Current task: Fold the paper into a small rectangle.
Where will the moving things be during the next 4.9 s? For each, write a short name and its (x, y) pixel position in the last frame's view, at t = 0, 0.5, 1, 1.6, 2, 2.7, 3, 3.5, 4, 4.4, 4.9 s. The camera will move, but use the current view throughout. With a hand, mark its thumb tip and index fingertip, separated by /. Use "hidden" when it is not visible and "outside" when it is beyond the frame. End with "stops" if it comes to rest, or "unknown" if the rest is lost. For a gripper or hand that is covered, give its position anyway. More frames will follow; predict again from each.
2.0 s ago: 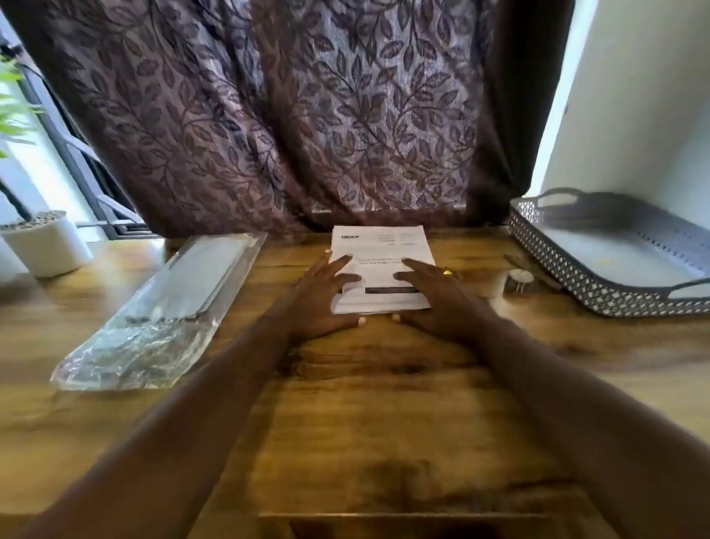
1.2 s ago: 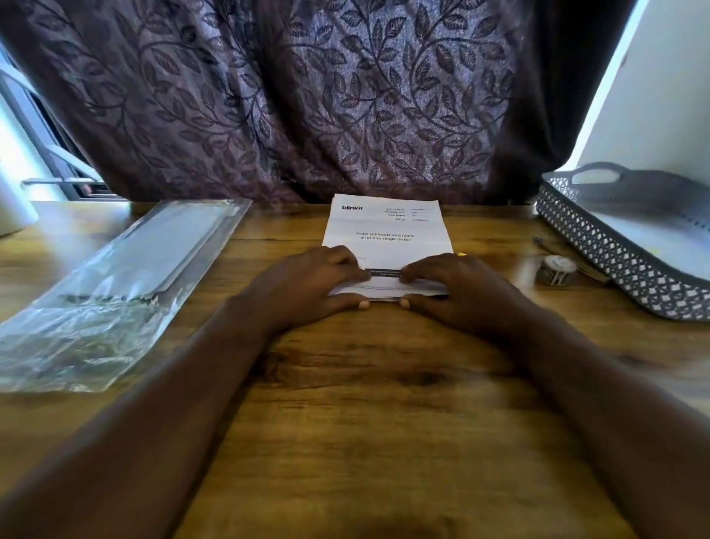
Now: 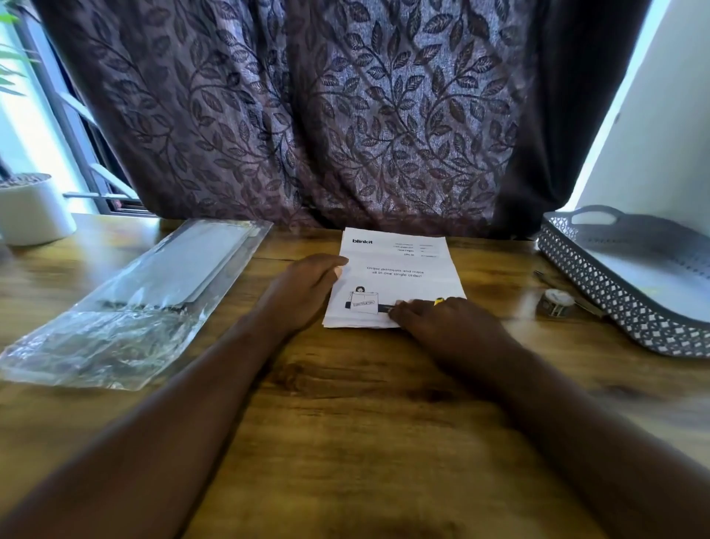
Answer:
white blinkit printed sheet: (395, 275) (408, 324) (413, 333) (407, 340) (405, 345) (403, 338) (409, 339) (402, 330) (413, 320) (414, 344) (410, 339)
stack of printed papers: (395, 280) (408, 351) (425, 355) (424, 335) (437, 415) stops
left hand: (337, 267)/(346, 260) (347, 287)/(344, 271) (344, 275)/(330, 253) (348, 271)/(334, 250) (350, 281)/(343, 260) (350, 265)/(347, 261) (362, 261)/(358, 265) (349, 254)/(351, 257) (352, 251)/(363, 243) (335, 256)/(356, 266) (372, 261)/(375, 259)
right hand: (413, 325)/(387, 297) (465, 417)/(431, 379) (460, 296)/(465, 292) (457, 279)/(464, 275) (465, 276)/(479, 257) (467, 261)/(477, 258) (463, 265)/(463, 261) (455, 279)/(455, 266) (476, 257)/(469, 250) (481, 267)/(464, 272) (437, 267)/(432, 259)

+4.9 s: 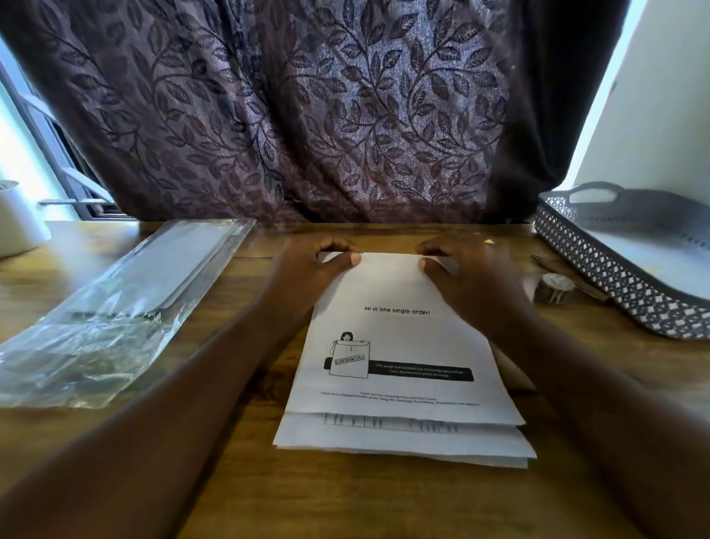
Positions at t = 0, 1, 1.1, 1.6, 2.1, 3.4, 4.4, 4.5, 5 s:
white blinkit printed sheet: (399, 336) (394, 334) (392, 334) (370, 323) (366, 328) (401, 288) (404, 306) (407, 308) (412, 337)
left hand: (355, 255)/(358, 252) (349, 250)/(350, 245) (345, 250)/(348, 248) (376, 240)/(377, 238) (377, 252)/(379, 257) (341, 249)/(345, 236) (351, 265)/(359, 257) (361, 264)/(367, 260) (383, 269)/(386, 270)
right hand: (424, 257)/(419, 249) (448, 256)/(446, 259) (455, 256)/(455, 261) (432, 252)/(432, 250) (432, 256)/(429, 256) (467, 253)/(464, 242) (453, 265)/(446, 259) (441, 267)/(433, 252) (407, 276)/(403, 281)

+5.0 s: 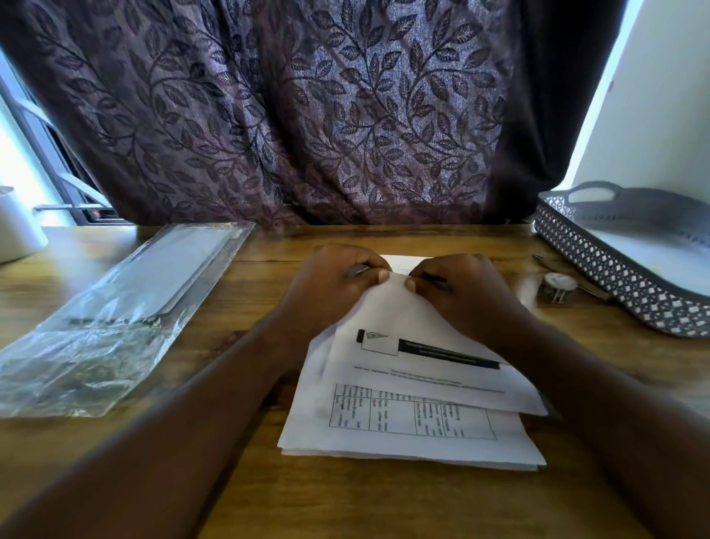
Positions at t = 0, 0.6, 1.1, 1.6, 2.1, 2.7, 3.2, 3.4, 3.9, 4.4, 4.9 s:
white blinkit printed sheet: (416, 339) (389, 312) (388, 311) (386, 317) (409, 298) (406, 293) (390, 240) (391, 242) (402, 240) (412, 235) (478, 235)
left hand: (385, 270)/(389, 272) (340, 256)/(344, 256) (357, 251)/(355, 252) (393, 269)/(393, 274) (342, 243)/(343, 250) (339, 233)/(342, 247) (328, 244)/(338, 234) (327, 247)/(336, 236) (332, 225)/(349, 229) (355, 245)/(362, 233) (402, 258)/(410, 243)
right hand: (410, 277)/(406, 282) (447, 272)/(440, 279) (435, 262)/(437, 265) (420, 270)/(421, 267) (469, 250)/(469, 253) (469, 247)/(470, 249) (481, 251)/(466, 232) (448, 276)/(444, 245) (460, 251)/(453, 243) (472, 235)/(455, 232) (432, 249)/(415, 238)

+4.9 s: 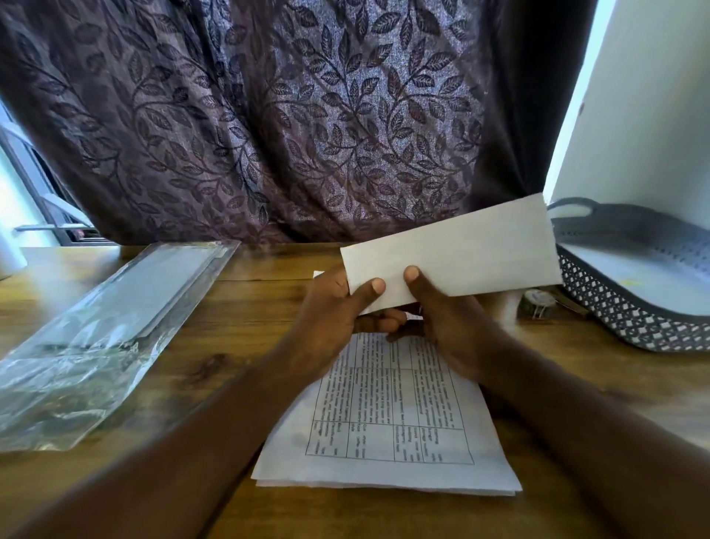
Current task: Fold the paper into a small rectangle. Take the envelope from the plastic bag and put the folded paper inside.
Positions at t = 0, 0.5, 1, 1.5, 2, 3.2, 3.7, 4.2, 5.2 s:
white blinkit printed sheet: (455, 256) (408, 252) (393, 265) (326, 256) (348, 246) (392, 300) (386, 322) (407, 309) (407, 309)
left hand: (381, 278)/(389, 263) (354, 273)/(363, 259) (334, 270)/(342, 263) (398, 277)/(403, 268) (318, 245)/(324, 232) (333, 277)/(331, 257) (323, 287)/(315, 304) (223, 338)/(227, 330) outside
right hand: (410, 269)/(395, 258) (470, 239)/(451, 240) (451, 260)/(437, 259) (395, 276)/(379, 291) (409, 273)/(391, 278) (452, 266)/(448, 275) (444, 285)/(449, 294) (281, 327)/(283, 323) (28, 398)/(51, 361)

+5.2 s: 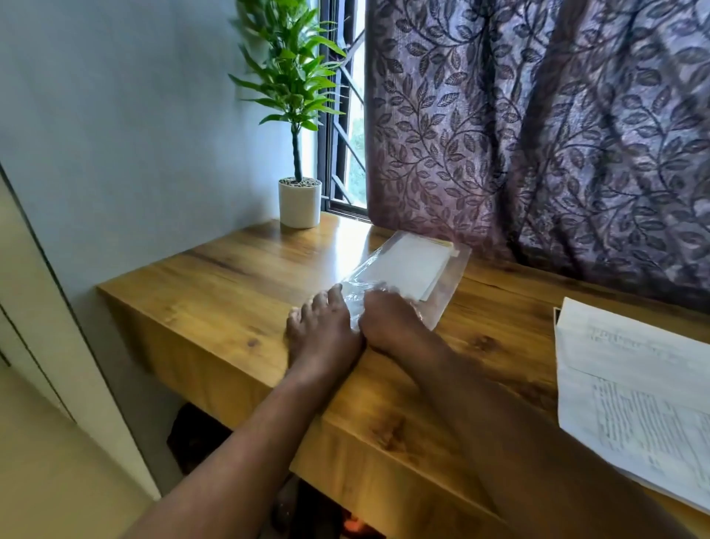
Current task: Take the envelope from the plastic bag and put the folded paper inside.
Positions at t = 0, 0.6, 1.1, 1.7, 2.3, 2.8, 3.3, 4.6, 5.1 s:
white envelope: (405, 267) (404, 268) (397, 268) (420, 247) (623, 244) (595, 359) (542, 364) (570, 379) (551, 367)
left hand: (356, 319)/(337, 282) (361, 313)/(327, 276) (367, 310)/(323, 270) (378, 309)/(334, 279) (477, 269)/(482, 273) (624, 301)/(605, 284) (640, 326)/(641, 318) (667, 326)/(663, 335) (656, 325)/(640, 330)
right hand: (373, 316)/(375, 297) (356, 301)/(371, 294) (358, 289)/(358, 281) (463, 175)/(454, 175) outside outside (706, 351)/(706, 332) outside outside/(708, 361)

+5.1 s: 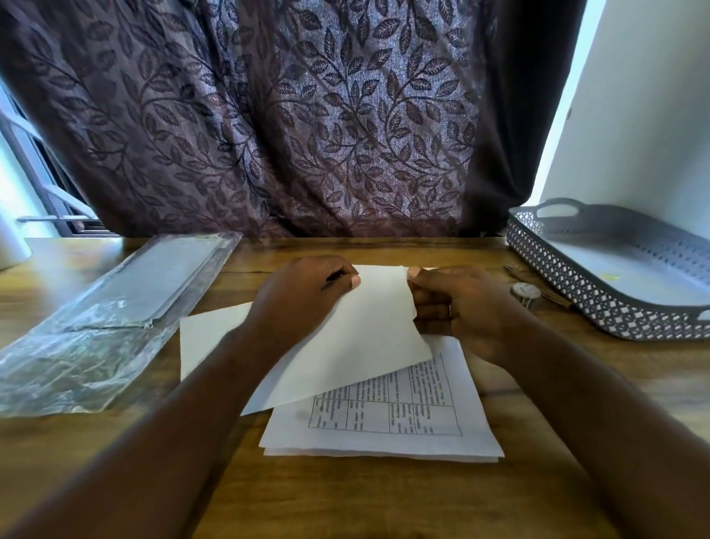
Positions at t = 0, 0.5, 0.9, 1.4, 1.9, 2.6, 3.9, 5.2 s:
white blinkit printed sheet: (400, 301) (400, 301) (400, 301) (400, 301) (400, 301) (400, 301) (452, 231) hidden
white envelope: (316, 339) (311, 330) (311, 309) (330, 295) (336, 288) (311, 280) (273, 285) (314, 289)
left hand: (354, 272)/(353, 279) (355, 267)/(356, 275) (348, 253)/(338, 261) (328, 247)/(328, 251) (317, 241)/(305, 237) (387, 293)/(377, 220) (330, 307)/(300, 213) (371, 314)/(348, 217)
right hand: (411, 274)/(398, 292) (399, 297)/(372, 302) (406, 271)/(376, 275) (413, 270)/(381, 274) (434, 252)/(396, 262) (461, 214)/(402, 245) (506, 234)/(506, 228) (424, 251)/(404, 262)

